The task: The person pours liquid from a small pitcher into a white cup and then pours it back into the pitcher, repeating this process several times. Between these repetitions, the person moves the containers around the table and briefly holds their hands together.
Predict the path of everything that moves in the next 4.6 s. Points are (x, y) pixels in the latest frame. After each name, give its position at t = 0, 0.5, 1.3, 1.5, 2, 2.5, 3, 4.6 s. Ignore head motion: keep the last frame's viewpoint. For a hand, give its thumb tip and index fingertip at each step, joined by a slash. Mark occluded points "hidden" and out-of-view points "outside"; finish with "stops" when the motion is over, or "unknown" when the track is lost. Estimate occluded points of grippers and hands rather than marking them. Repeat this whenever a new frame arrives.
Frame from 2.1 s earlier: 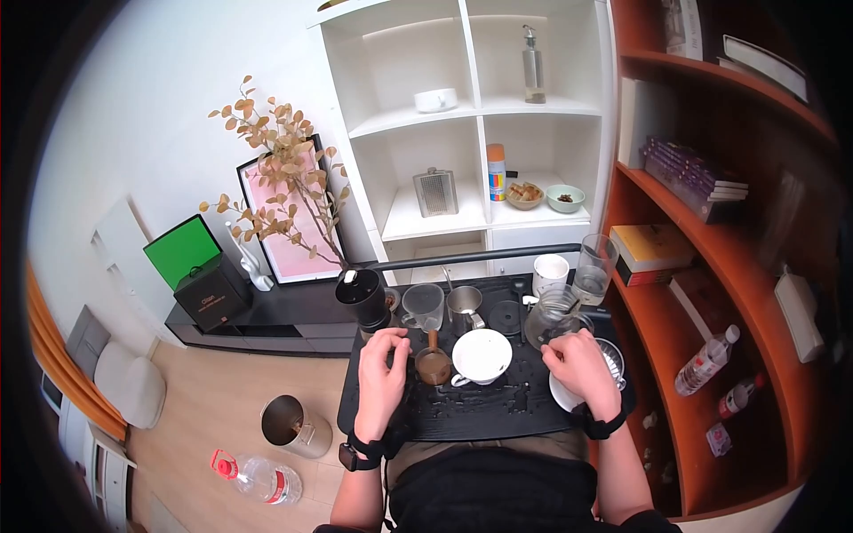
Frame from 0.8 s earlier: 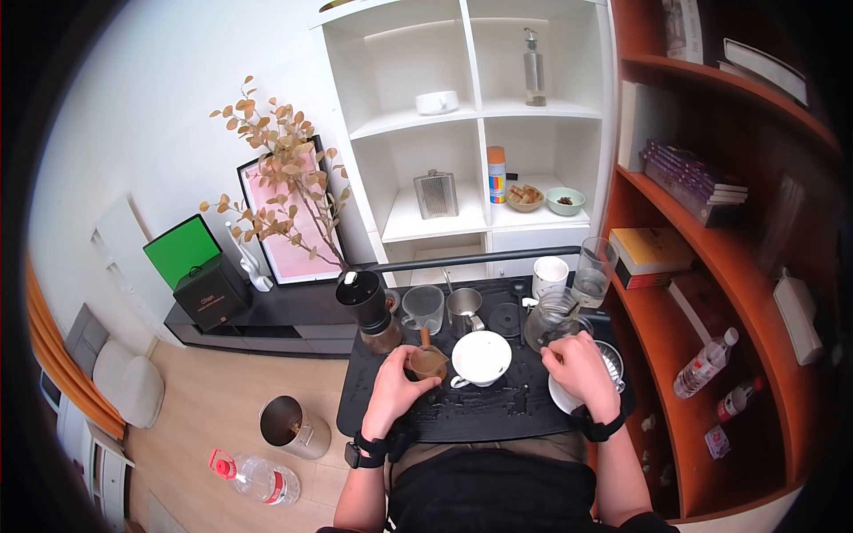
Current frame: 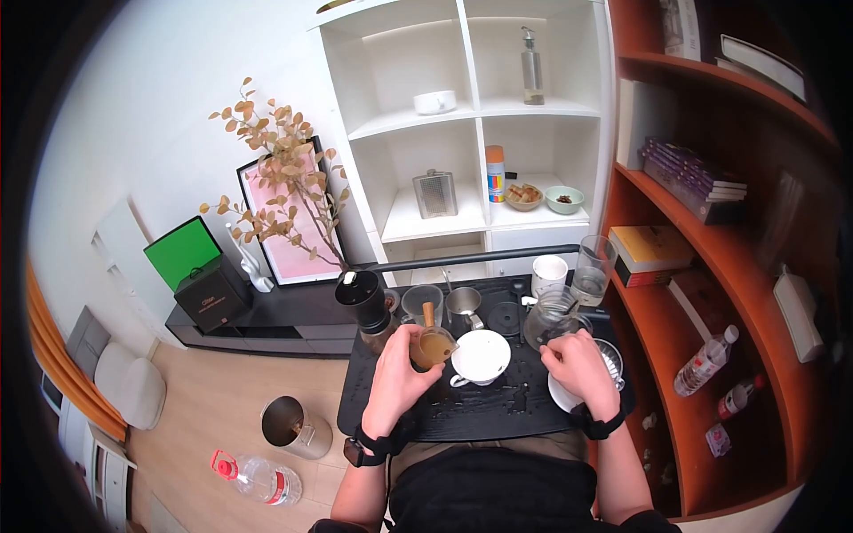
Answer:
small glass pitcher with wooden handle: (431, 346) (440, 345) (442, 343) (444, 343) (451, 342) (455, 344) (431, 350) (422, 364)
left hand: (440, 365)/(421, 332) (443, 364)/(433, 329) (442, 364)/(442, 323) (442, 364)/(445, 323) (438, 362)/(457, 324) (439, 361)/(460, 324) (437, 370)/(423, 335) (495, 385)/(459, 329)

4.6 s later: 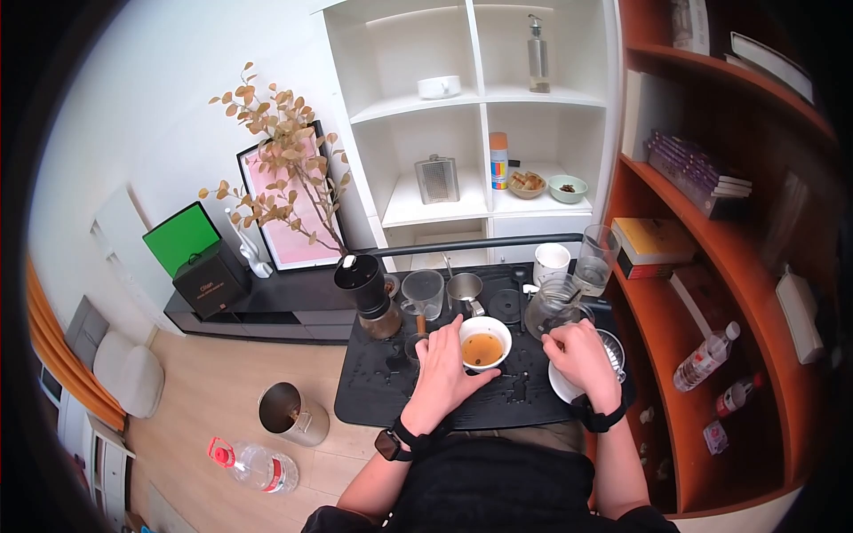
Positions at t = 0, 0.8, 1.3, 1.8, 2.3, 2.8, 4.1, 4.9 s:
white cup with handle: (482, 344) (470, 349) (390, 329) (388, 336) (393, 335) (401, 331) (411, 327) (453, 331)
left hand: (495, 374)/(460, 316) (481, 375)/(448, 318) (407, 355)/(367, 301) (398, 359)/(369, 308) (393, 359)/(376, 306) (391, 362)/(392, 304) (396, 358)/(403, 299) (466, 358)/(433, 303)

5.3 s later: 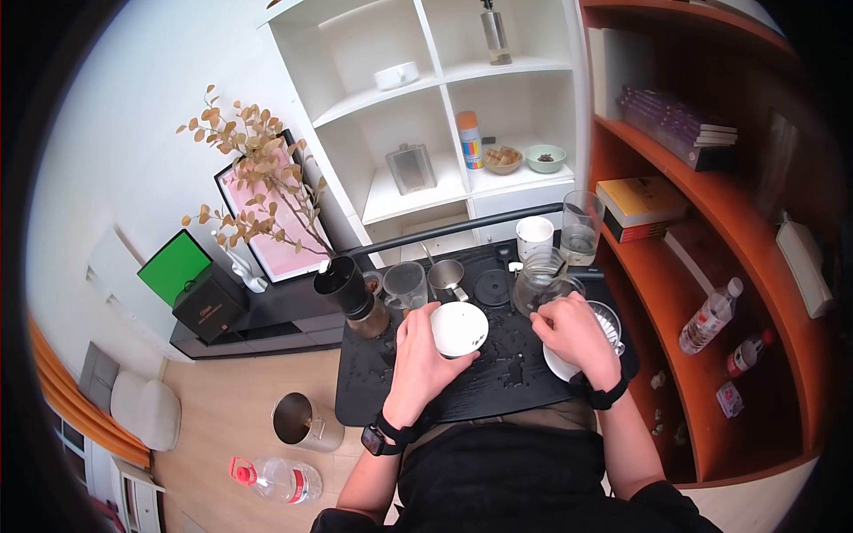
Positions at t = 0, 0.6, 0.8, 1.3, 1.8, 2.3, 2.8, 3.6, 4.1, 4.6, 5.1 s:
small glass pitcher with wooden handle: (416, 346) (416, 346) (416, 346) (411, 347) (398, 344) (394, 329) (407, 327) (420, 325) (422, 318) (396, 327) (402, 345)
left hand: (471, 355)/(435, 302) (465, 364)/(426, 305) (407, 341)/(391, 310) (420, 364)/(394, 327) (411, 355)/(388, 332) (408, 342)/(385, 312) (416, 343)/(398, 304) (414, 342)/(418, 301) (416, 342)/(430, 300) (410, 340)/(383, 313) (415, 356)/(392, 333)

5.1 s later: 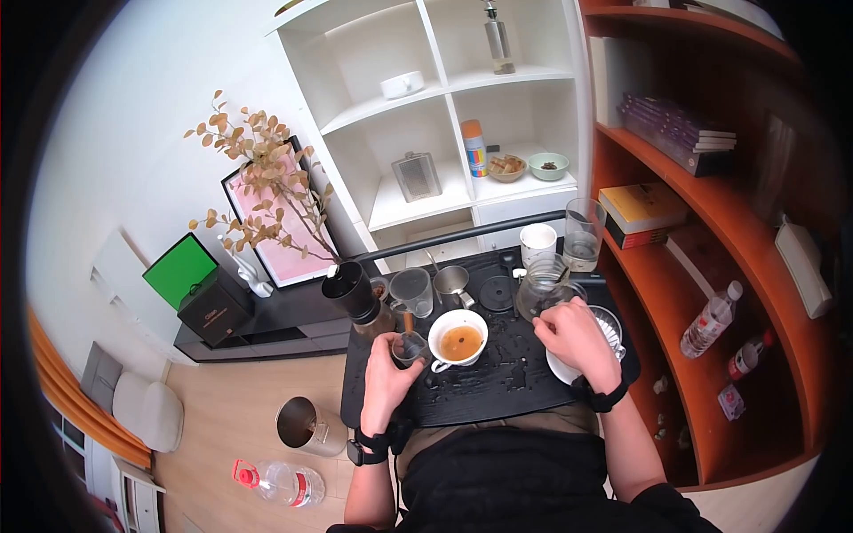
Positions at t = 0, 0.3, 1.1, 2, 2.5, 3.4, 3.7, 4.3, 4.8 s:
white cup with handle: (457, 338) (457, 338) (459, 337) (423, 337) (373, 335) (381, 339) (382, 338) (388, 337) (393, 337)
left hand: (421, 360)/(397, 337) (426, 364)/(403, 337) (475, 366)/(433, 308) (445, 360)/(395, 309) (395, 354)/(346, 309) (393, 360)/(361, 310) (390, 362)/(365, 310) (392, 367)/(374, 308) (390, 368)/(383, 305)

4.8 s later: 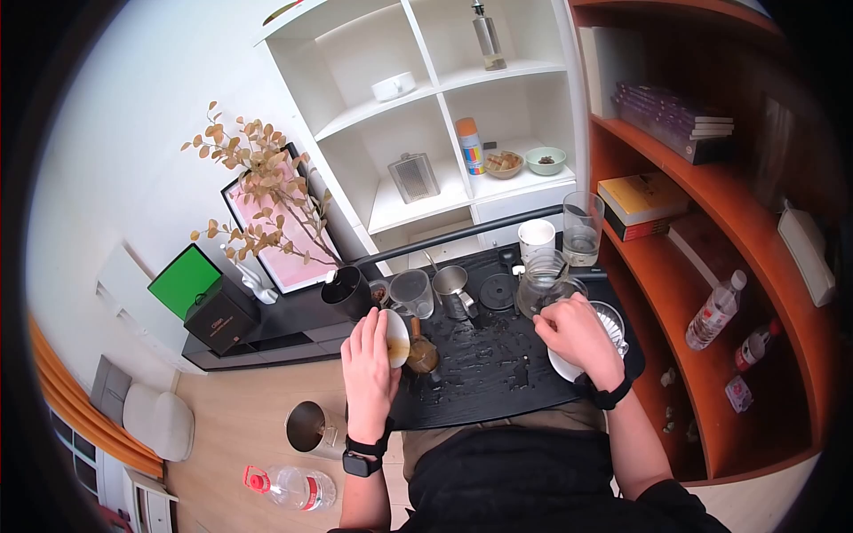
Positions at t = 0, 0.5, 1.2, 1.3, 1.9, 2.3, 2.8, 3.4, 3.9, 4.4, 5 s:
small glass pitcher with wooden handle: (421, 354) (421, 354) (421, 354) (421, 354) (421, 354) (421, 354) (421, 354) (421, 354) (415, 354) (395, 348) (404, 339)
white cup with handle: (393, 340) (397, 338) (393, 339) (391, 337) (437, 331) (458, 335) stops
left hand: (392, 371)/(380, 309) (391, 370)/(392, 309) (392, 369)/(379, 311) (394, 366)/(371, 309) (455, 355)/(419, 307) (473, 358)/(443, 314) (472, 365)/(437, 311) (394, 353)/(391, 334) (428, 366)/(405, 340) (412, 355)/(384, 333) (421, 352)/(389, 323)

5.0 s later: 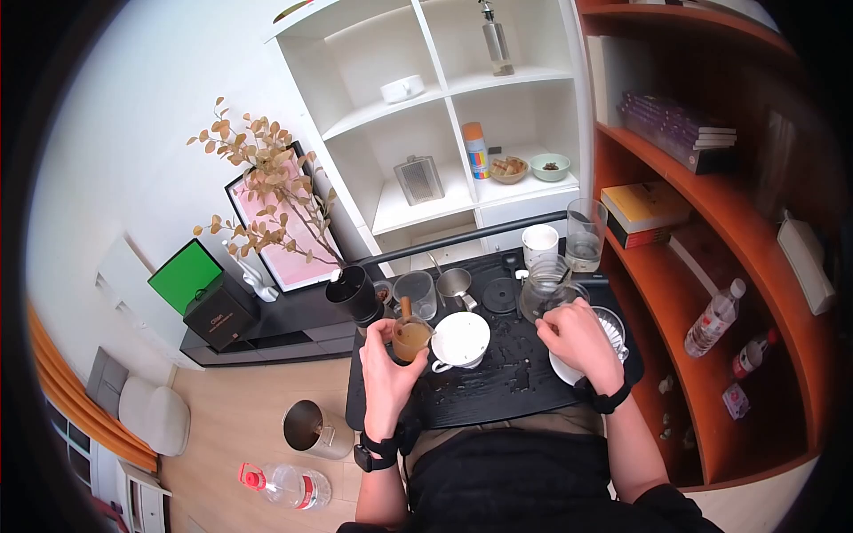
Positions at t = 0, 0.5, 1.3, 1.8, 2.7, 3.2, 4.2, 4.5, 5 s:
small glass pitcher with wooden handle: (409, 338) (414, 338) (425, 335) (429, 330) (408, 338) (402, 350) hidden hidden hidden
left hand: (424, 353)/(393, 323) (425, 353)/(401, 320) (423, 354)/(419, 312) (422, 353)/(441, 313) (417, 351)/(393, 322) (416, 361)/(389, 341) (473, 366)/(430, 317) (479, 364)/(437, 311) (482, 365)/(441, 313)

